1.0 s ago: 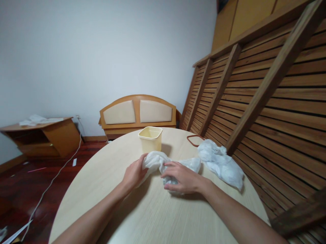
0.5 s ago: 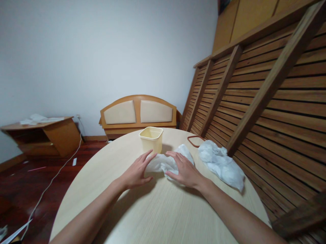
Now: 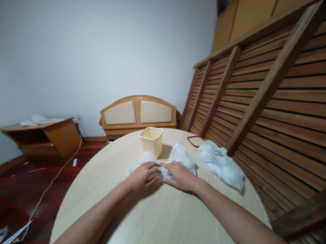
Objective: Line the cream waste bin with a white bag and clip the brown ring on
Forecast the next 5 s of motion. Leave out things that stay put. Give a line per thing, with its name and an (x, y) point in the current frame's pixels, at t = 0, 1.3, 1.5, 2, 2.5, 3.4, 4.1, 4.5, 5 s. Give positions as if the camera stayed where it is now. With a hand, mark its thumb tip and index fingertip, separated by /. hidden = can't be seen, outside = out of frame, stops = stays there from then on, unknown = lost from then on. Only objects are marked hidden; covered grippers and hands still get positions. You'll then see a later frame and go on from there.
white plastic bag: (167, 163) (163, 164) (168, 151) (168, 124) (156, 121) (154, 133) (169, 147) (169, 149) (172, 149)
cream waste bin: (151, 141) (151, 141) (151, 141) (151, 141) (151, 141) (147, 143) (162, 156) (161, 157) (161, 162)
left hand: (158, 178)/(163, 175) (153, 170)/(154, 155) (148, 161)/(147, 149) (143, 165)/(144, 163) (143, 164)/(144, 162) (143, 164)/(144, 160) (157, 141)/(158, 132) (160, 152)/(162, 141) (166, 152)/(168, 140)
right hand: (163, 182)/(159, 163) (171, 165)/(168, 156) (176, 150)/(175, 141) (176, 110)/(177, 108) (160, 109)/(161, 108) (152, 142)/(154, 139) (172, 156)/(173, 154) (172, 158)/(173, 156) (169, 160)/(165, 146)

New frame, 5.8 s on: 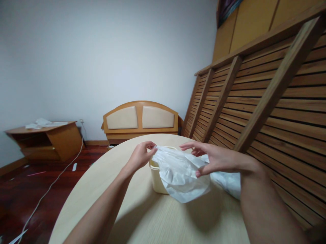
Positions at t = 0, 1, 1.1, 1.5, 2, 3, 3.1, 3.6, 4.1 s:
white plastic bag: (182, 174) (182, 170) (181, 170) (179, 164) (175, 165) (172, 165) (170, 166) (168, 170) (171, 165)
left hand: (157, 148)/(158, 149) (174, 195)/(174, 191) (175, 187)/(174, 190) (167, 151)/(163, 155) (155, 139)/(152, 144) (150, 146)/(150, 148) (149, 142)/(150, 143) (152, 149)/(148, 151) (148, 153)/(147, 152)
right hand: (195, 176)/(180, 149) (187, 140)/(187, 139) (187, 140)/(186, 138) (185, 140)/(184, 136) (185, 147)/(183, 146) (189, 136)/(186, 134) (186, 136)/(182, 134) (181, 143)/(178, 143) (191, 140)/(188, 134)

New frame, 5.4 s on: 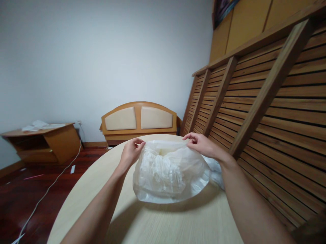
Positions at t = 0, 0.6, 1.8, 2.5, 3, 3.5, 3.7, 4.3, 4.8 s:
white plastic bag: (168, 171) (165, 177) (164, 179) (164, 181) (164, 181) (165, 180) (165, 180) (165, 176) (165, 177)
left hand: (145, 142)/(144, 144) (151, 145)/(150, 144) (149, 147)/(146, 146) (147, 150)/(145, 148) (148, 152)/(147, 152) (151, 153)/(147, 154) (151, 155)/(148, 152) (146, 156)/(139, 155) (145, 163)/(141, 158)
right hand: (186, 145)/(183, 142) (173, 145)/(171, 146) (173, 147)/(171, 146) (175, 148)/(172, 149) (174, 152)/(173, 156) (175, 148)/(180, 157) (176, 161)/(181, 165) (181, 157)/(186, 156) (177, 168)/(178, 167)

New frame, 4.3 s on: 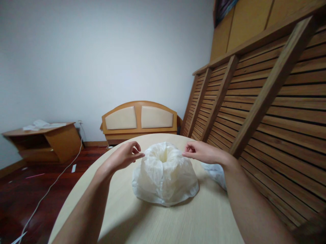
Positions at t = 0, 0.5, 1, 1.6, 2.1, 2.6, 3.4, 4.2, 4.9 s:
left hand: (147, 155)/(140, 154) (146, 162)/(142, 157) (153, 161)/(152, 155) (155, 148)/(150, 148) (149, 150)/(147, 156) (156, 149)/(153, 153) (160, 148)/(160, 150) stops
right hand: (182, 156)/(186, 155) (177, 167)/(178, 166) (176, 169)/(177, 166) (173, 148)/(177, 149) (173, 154)/(176, 157) unknown

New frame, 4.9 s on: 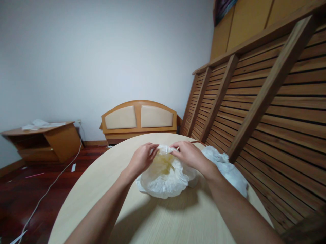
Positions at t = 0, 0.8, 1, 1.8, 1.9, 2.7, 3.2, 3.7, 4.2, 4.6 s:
white plastic bag: (166, 174) (167, 172) (167, 174) (165, 175) (164, 175) (161, 170) (157, 171) (160, 172) (155, 176) (156, 176)
cream waste bin: (164, 167) (164, 166) (163, 166) (161, 164) (161, 164) (157, 157) (154, 158) stops
left hand: (159, 149)/(160, 147) (158, 153)/(156, 147) (156, 153)/(156, 154) (155, 152)/(157, 152) (154, 152)/(155, 152) (146, 148)/(146, 151) (144, 147)/(144, 152) (146, 147)/(145, 151) (147, 148)/(145, 154) (147, 148)/(145, 155)
right hand: (172, 151)/(168, 150) (174, 151)/(172, 153) (172, 152)/(170, 154) (171, 154)/(169, 146) (170, 157)/(171, 144) (171, 146)/(169, 142) (169, 154)/(163, 142) (175, 149)/(168, 141) (158, 169)/(152, 154) (164, 169)/(158, 156)

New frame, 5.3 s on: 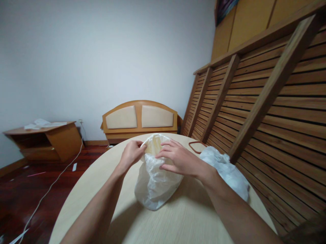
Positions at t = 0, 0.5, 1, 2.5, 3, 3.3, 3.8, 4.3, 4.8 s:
white plastic bag: (157, 174) (160, 170) (165, 163) (170, 174) (171, 176) (170, 175) (158, 171) (156, 170) (159, 170)
cream waste bin: (155, 155) (157, 150) (164, 148) (167, 161) (167, 163) (166, 162) (160, 155) (160, 155) (164, 157)
left hand: (145, 146)/(145, 151) (146, 144)/(145, 149) (152, 146)/(150, 149) (160, 152)/(160, 153) (161, 153)/(161, 156) (160, 153)/(160, 155) (150, 144)/(148, 149) (151, 144)/(151, 146) (155, 145)/(155, 146)
right hand: (160, 168)/(156, 160) (155, 166)/(157, 157) (151, 172)/(159, 161) (168, 163)/(167, 167) (170, 167)/(168, 171) (168, 168)/(169, 174) (166, 173)/(168, 175) (163, 185)/(161, 169) (155, 192)/(163, 174)

